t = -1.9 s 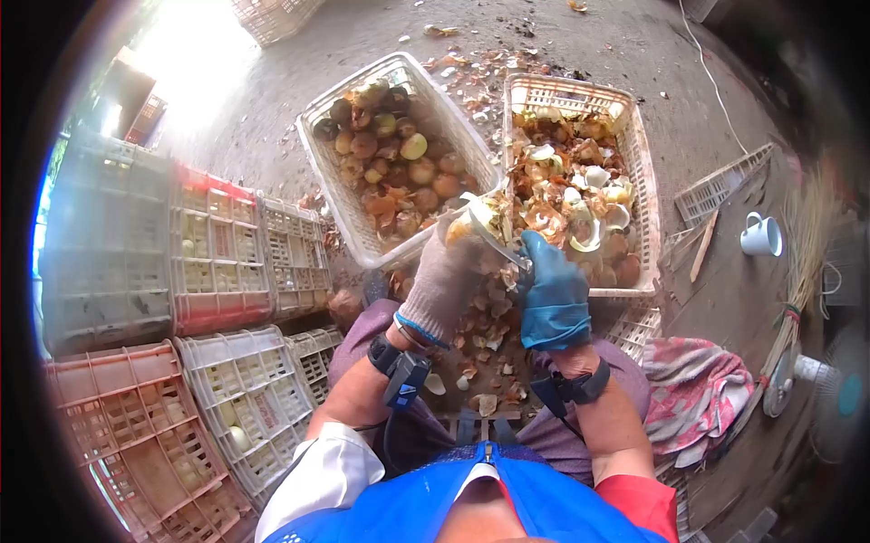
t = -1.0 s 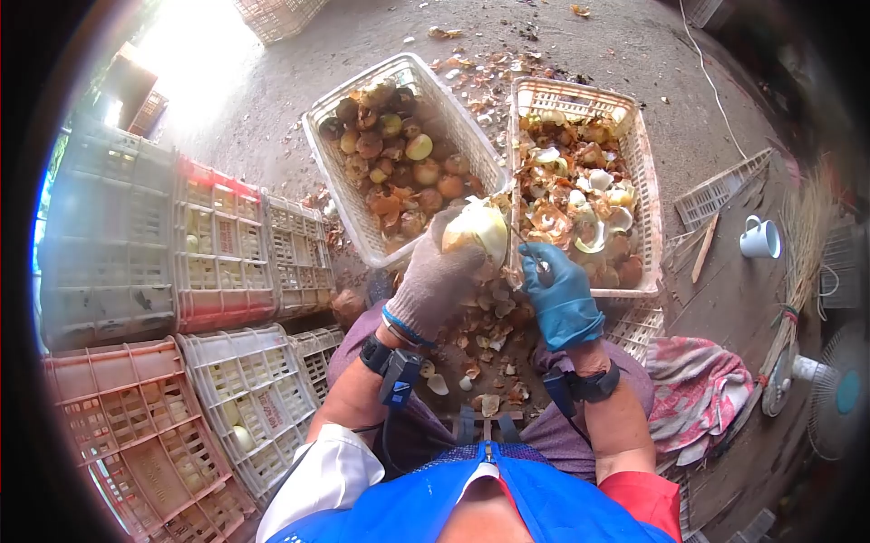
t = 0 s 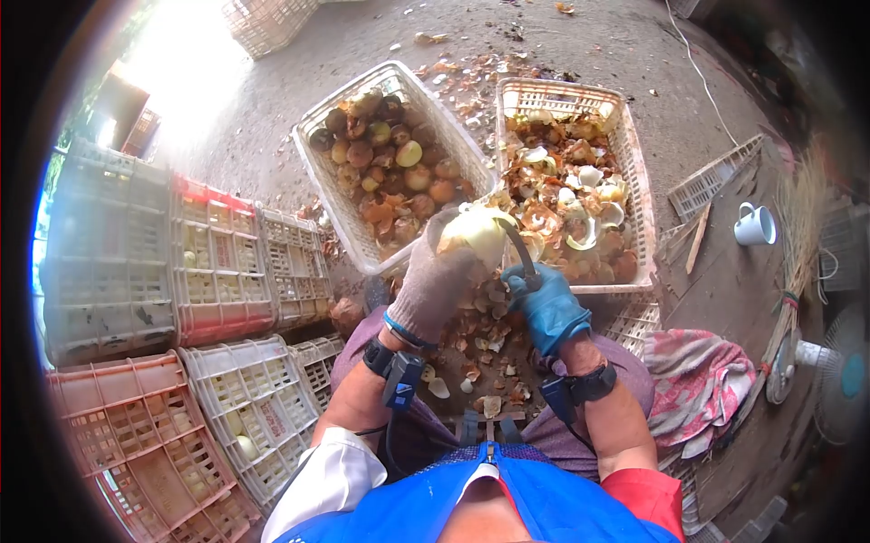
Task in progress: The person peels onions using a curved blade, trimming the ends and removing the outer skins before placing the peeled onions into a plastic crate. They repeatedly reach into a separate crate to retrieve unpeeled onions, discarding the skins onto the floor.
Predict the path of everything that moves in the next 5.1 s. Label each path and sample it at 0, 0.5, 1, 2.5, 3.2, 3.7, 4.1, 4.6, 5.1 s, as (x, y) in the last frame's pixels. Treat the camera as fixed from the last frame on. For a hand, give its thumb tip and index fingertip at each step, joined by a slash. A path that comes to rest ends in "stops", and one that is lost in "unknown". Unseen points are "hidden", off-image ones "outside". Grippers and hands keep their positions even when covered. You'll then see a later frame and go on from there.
curved knife: (525, 258) (538, 235) (581, 225) (533, 248) (530, 247) (528, 239) (536, 224) (539, 231) (537, 243)
pale white onion: (476, 236) (477, 245) (495, 267) (493, 265) (500, 256) (490, 246) (477, 241) (464, 240) (459, 247)
left hand: (470, 252)/(466, 215) (475, 266)/(470, 229) (488, 262)/(494, 242) (493, 260)/(497, 242) (515, 266)/(495, 242) (501, 253)/(477, 222) (490, 246)/(467, 215) (484, 244)/(463, 216) (487, 270)/(455, 225)
right hand: (506, 277)/(503, 275) (506, 263)/(516, 231) (536, 243)/(535, 235) (524, 270)/(521, 241) (524, 265)/(532, 234) (524, 259)/(531, 231) (526, 256)/(532, 223) (535, 248)/(545, 218) (535, 258)/(533, 227)

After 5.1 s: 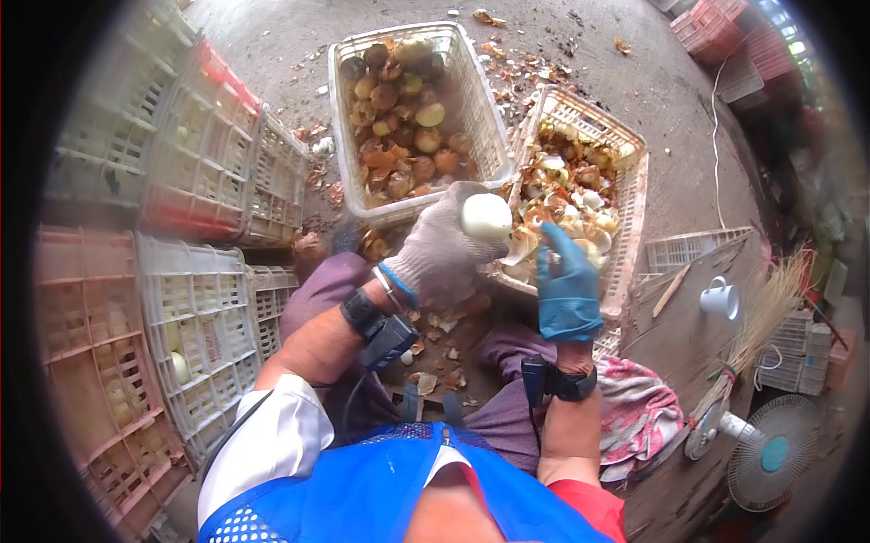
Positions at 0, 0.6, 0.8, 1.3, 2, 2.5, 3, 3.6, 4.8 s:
curved knife: (552, 242) (550, 232) (550, 228) (580, 218) (577, 244) (576, 226) (585, 198) (591, 187) (511, 255)
pale white onion: (485, 219) (467, 220) (457, 206) (438, 234) hidden hidden hidden hidden hidden
yellow-green onion: (430, 115) (430, 115) (430, 115) (430, 115) (430, 115) (430, 115) (430, 115) (431, 109) (492, 223)
left hand: (507, 249)/(486, 196) (467, 209)/(488, 209) (426, 178)/(479, 191) (432, 206)/(442, 220) unknown
right hand: (545, 254)/(553, 225) (532, 255)/(536, 240) (519, 242)/(518, 234) (538, 235)/(536, 235) (535, 262)/(535, 254) (535, 241)/(531, 227) (541, 203)/(540, 198) (547, 191)/(546, 191) (545, 269)/(537, 229)

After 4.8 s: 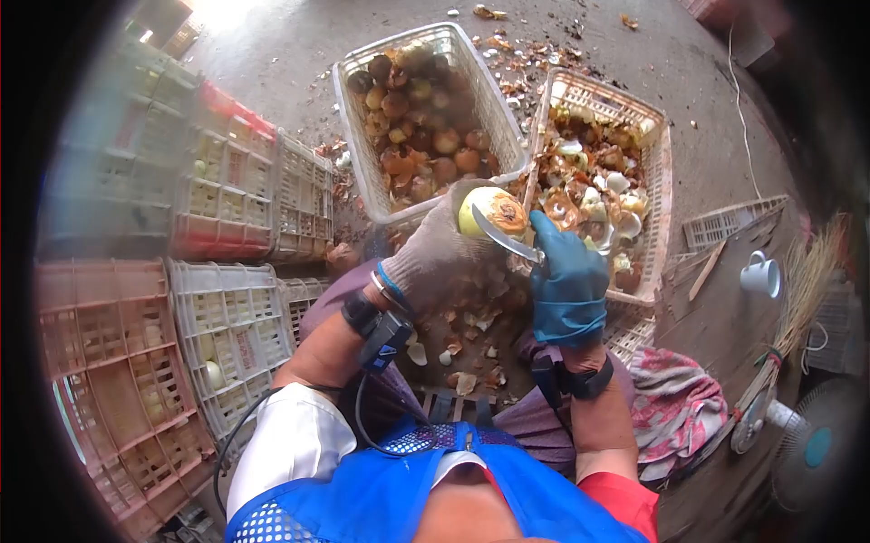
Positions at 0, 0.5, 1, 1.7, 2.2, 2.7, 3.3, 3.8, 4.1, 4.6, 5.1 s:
curved knife: (517, 246) (504, 246) (517, 252) (566, 240) (578, 227) (540, 238) (538, 245) (547, 250) (562, 232) (558, 236) (525, 241)
yellow-green onion: (489, 214) (491, 220) (499, 223) (509, 243) (509, 226) (492, 206) (486, 204) (497, 216) (494, 217) (513, 236) (487, 210)
left hand: (519, 244)/(501, 190) (512, 251)/(492, 195) (524, 258)/(496, 196) (531, 284)/(504, 207) (527, 267)/(503, 187) (513, 238)/(484, 177) (503, 234)/(482, 180) (498, 231)/(499, 199) (503, 243)/(499, 195) (532, 258)/(521, 212) (448, 196)/(496, 194)
right hand: (555, 257)/(540, 215) (541, 253)/(529, 216) (547, 256)/(546, 219) (571, 251)/(575, 227) (537, 239)/(533, 226) (543, 255)/(540, 227) (553, 258)/(544, 219) (552, 248)/(557, 218) (531, 242)/(537, 223) (543, 250)/(552, 222) (550, 255)/(545, 212)

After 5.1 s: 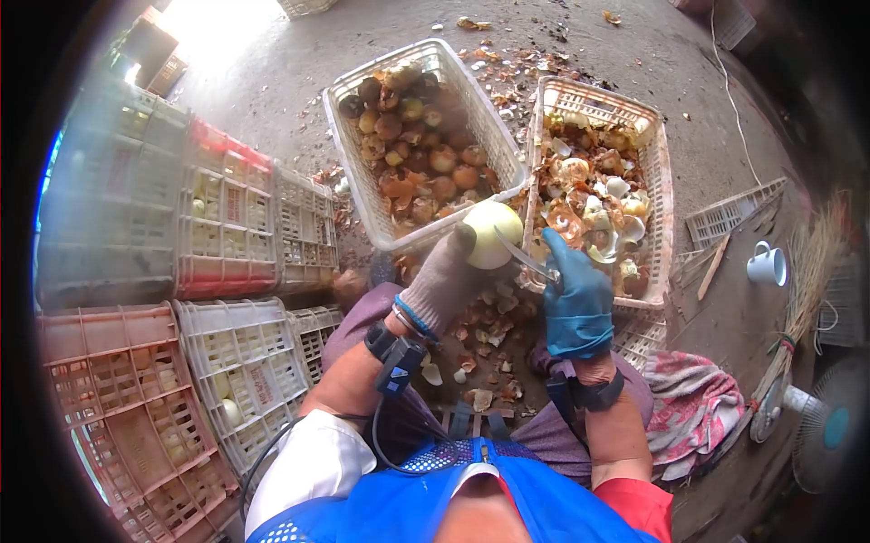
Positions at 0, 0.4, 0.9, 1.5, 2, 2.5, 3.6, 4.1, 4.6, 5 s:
curved knife: (531, 262) (539, 260) (566, 247) (533, 268) (532, 263) (529, 260) (561, 235) (591, 239) (536, 260) (538, 260)
yellow-green onion: (491, 235) (492, 236) (496, 243) (482, 228) (483, 235) (476, 238) (482, 238) (517, 264) (488, 236) (488, 239)
left hand: (451, 226)/(499, 216) (473, 227)/(501, 219) (463, 219)/(511, 224) (437, 199)/(493, 210) (445, 199)/(499, 216) (436, 207)/(491, 221) (446, 210)/(499, 223) (492, 243)/(528, 238) (446, 213)/(501, 218) (445, 211)/(504, 226)
right hand: (557, 274)/(549, 231) (544, 274)/(545, 237) (543, 270)/(544, 252) (546, 279)/(541, 243) (562, 278)/(552, 240) (553, 262)/(540, 232) (527, 253)/(532, 230) (576, 245)/(580, 231) (553, 269)/(541, 230) (565, 273)/(550, 227)

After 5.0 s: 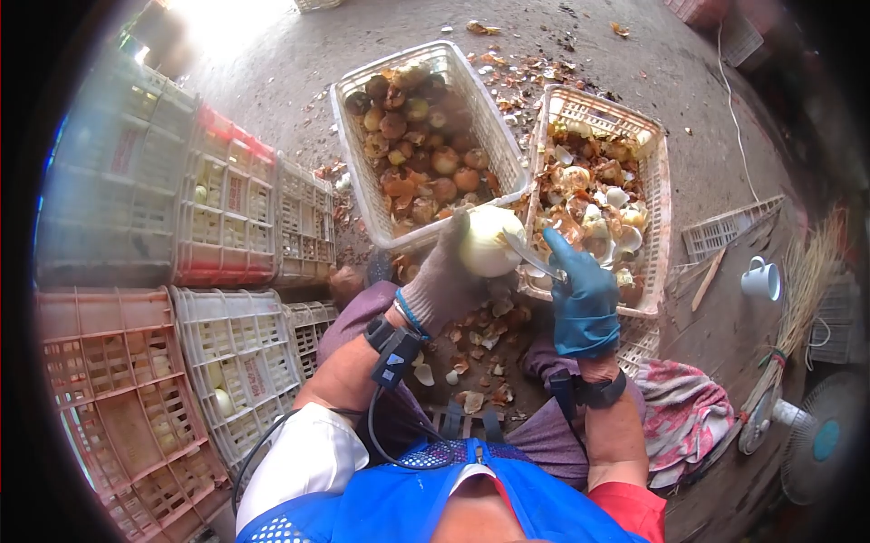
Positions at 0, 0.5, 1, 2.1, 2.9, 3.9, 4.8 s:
yellow-green onion: (491, 240) (494, 243) (486, 247) (474, 230) (493, 232) (494, 241) (504, 237)
left hand: (451, 210)/(507, 229) (469, 227)/(504, 222) (482, 250)/(500, 217) (465, 230)/(480, 206) (490, 235)/(500, 207) (496, 249)/(498, 207) (503, 252)/(500, 213)
right hand: (564, 277)/(552, 232) (546, 270)/(548, 239) (558, 274)/(546, 233) (518, 273)/(523, 251) (515, 277)/(516, 258) (535, 270)/(540, 249) (531, 276)/(531, 259)

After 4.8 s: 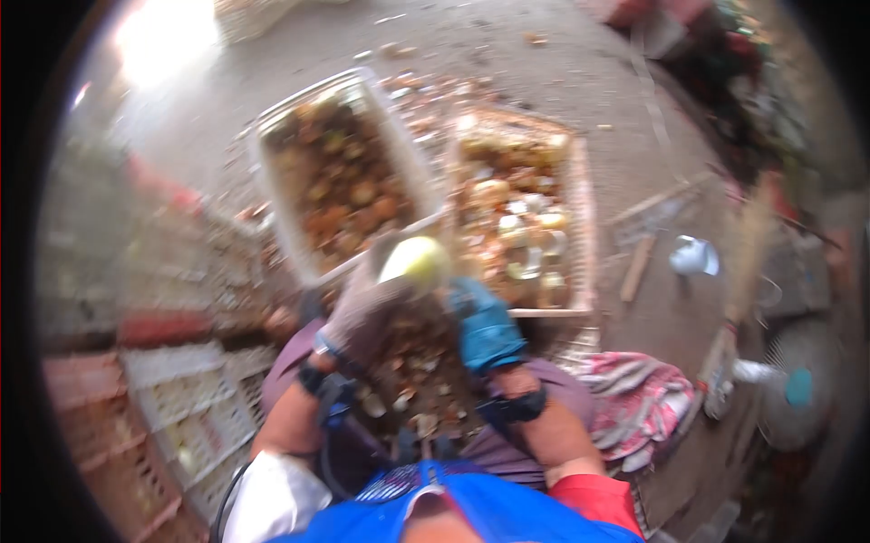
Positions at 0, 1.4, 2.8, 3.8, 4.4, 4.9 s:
curved knife: hidden (463, 292) (460, 285) (489, 260) (513, 261) (478, 270)
yellow-green onion: (416, 265) (420, 272) (406, 263) (410, 270) (442, 288) (432, 294)
left hand: (415, 281)/(411, 241) (430, 283)/(412, 239) (423, 276)/(404, 236) (434, 284)/(410, 238) (455, 313)/(432, 260) (448, 318)/(435, 260)
right hand: (453, 297)/(451, 280) (451, 292)/(455, 277) (462, 293)/(464, 276) (457, 282)/(457, 271) (489, 268)/(495, 252) (451, 295)/(456, 267)

